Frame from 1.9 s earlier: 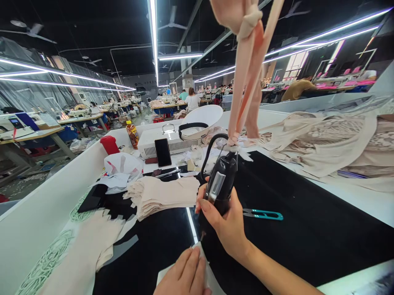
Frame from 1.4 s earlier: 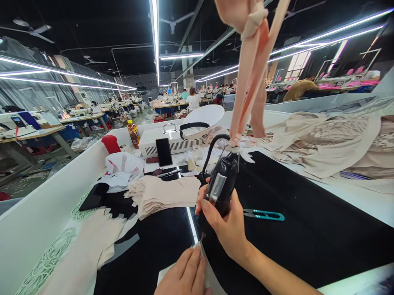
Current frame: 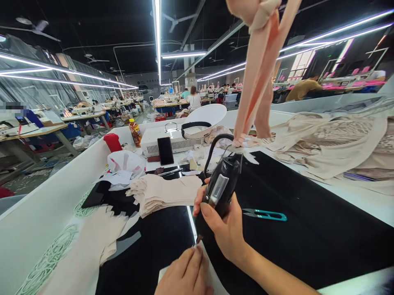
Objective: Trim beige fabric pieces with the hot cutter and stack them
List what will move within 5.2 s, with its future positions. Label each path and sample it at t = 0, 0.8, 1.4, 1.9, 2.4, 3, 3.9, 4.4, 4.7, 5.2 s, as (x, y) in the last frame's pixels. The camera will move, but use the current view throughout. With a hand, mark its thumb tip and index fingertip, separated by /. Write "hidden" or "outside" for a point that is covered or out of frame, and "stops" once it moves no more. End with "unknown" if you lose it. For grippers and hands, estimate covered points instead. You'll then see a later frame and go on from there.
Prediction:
black handheld hot cutter: (221, 190) (222, 188) (229, 188) (239, 184) (289, 220) (285, 220) (284, 219) (285, 219) (286, 211) (277, 213)
beige fabric piece: (193, 279) hidden hidden (179, 254) (174, 260) (172, 264) stops
right hand: (196, 201)/(205, 194) (197, 198)/(214, 189) (200, 200)/(220, 189) (216, 192)/(226, 188) (265, 234)/(261, 212) (260, 231)/(256, 216) (258, 232)/(256, 216) (257, 232)/(257, 215) (258, 221)/(258, 199) (248, 222)/(251, 206)

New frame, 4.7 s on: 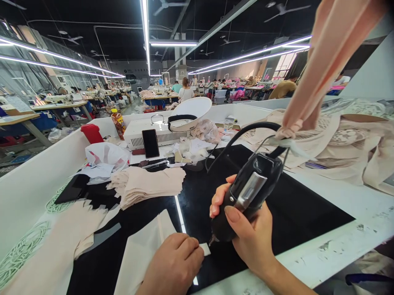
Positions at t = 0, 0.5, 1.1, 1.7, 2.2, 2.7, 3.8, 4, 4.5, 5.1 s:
black handheld hot cutter: (249, 193) (241, 195) (248, 201) (244, 201) (247, 202) (250, 202) (242, 191) (225, 191) (225, 190) (236, 193)
left hand: (199, 252)/(204, 255) (199, 252)/(203, 257) (198, 255)/(203, 258) (200, 255)/(202, 259) (183, 256)/(192, 259) (177, 251)/(189, 254) (188, 259)/(198, 253) (189, 260)/(198, 253) (189, 259)/(197, 254) (190, 262)/(199, 254)
right hand: (224, 204)/(229, 185) (216, 205)/(221, 191) (224, 211)/(228, 191) (220, 212)/(226, 201) (222, 214)/(228, 192) (225, 213)/(229, 192) (217, 198)/(222, 181) (203, 199)/(210, 183) (202, 200)/(208, 183) (211, 202)/(218, 185)

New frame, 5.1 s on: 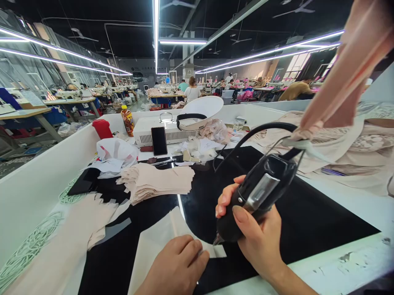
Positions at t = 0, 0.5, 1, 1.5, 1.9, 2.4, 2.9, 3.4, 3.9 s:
black handheld hot cutter: (257, 195) (256, 195) (250, 202) (269, 203) (266, 204) (255, 180) (248, 176) (234, 177) (225, 178)
beige fabric piece: (161, 246) (161, 246) (161, 246) (161, 246) (161, 246) (181, 233) (195, 248) (190, 255) (189, 258)
left hand: (200, 262)/(209, 255) (197, 257)/(207, 253) (195, 256)/(209, 254) (192, 257)/(207, 254) (195, 258)/(210, 255) (177, 242)/(190, 244) (193, 243)/(197, 237) (204, 257)/(200, 226) (203, 259)/(198, 227)
right hand: (230, 202)/(235, 185) (232, 203)/(236, 186) (223, 211)/(225, 199) (242, 212)/(245, 190) (239, 215)/(242, 193) (230, 184)/(238, 181) (226, 179)/(231, 176) (214, 181)/(221, 176) (204, 183)/(214, 179)

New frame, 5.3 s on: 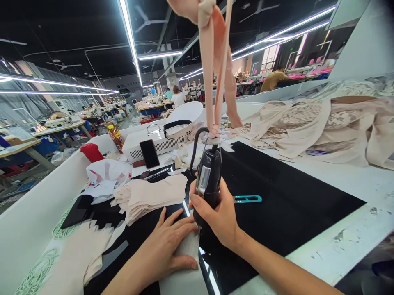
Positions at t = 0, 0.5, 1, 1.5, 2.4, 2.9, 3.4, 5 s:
black handheld hot cutter: (207, 185) (206, 183) (205, 183) (205, 183) (208, 191) (209, 193) (209, 194) (215, 190)
beige fabric piece: (183, 272) (183, 272) (183, 272) (183, 272) (183, 272) (183, 272) (183, 272) (181, 262)
left hand: (200, 272)/(202, 231) (199, 273)/(200, 232) (202, 272)/(201, 231) (198, 264)/(200, 232) (196, 266)/(201, 224) (196, 269)/(200, 220) (197, 275)/(200, 217) (182, 273)/(189, 260)
right hand: (188, 194)/(199, 189) (189, 191)/(198, 186) (188, 193)/(198, 188) (187, 193)/(198, 188) (189, 200)/(197, 194) (187, 207)/(197, 200) (186, 210)/(196, 202) (192, 207)/(202, 191)

